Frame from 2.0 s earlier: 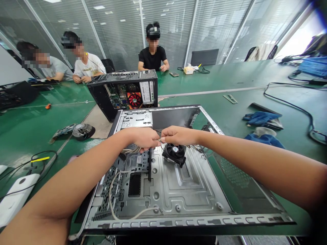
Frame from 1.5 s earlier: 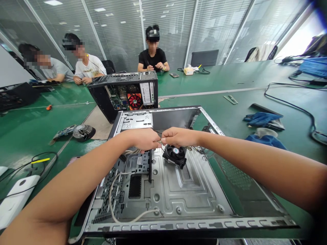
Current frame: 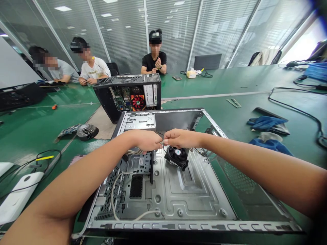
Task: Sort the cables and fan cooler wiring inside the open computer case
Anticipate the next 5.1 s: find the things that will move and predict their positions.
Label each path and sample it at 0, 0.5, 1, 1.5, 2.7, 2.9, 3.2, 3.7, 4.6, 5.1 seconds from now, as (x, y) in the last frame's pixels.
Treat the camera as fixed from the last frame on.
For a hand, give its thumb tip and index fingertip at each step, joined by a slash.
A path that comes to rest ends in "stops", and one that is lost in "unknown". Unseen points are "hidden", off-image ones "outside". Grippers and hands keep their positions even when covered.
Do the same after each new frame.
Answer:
right hand: (163, 144)/(169, 145) (164, 146)/(170, 147) (163, 144)/(170, 147) (164, 145)/(170, 147) (165, 145)/(169, 147) (164, 145)/(171, 148) (165, 145)/(171, 151) stops

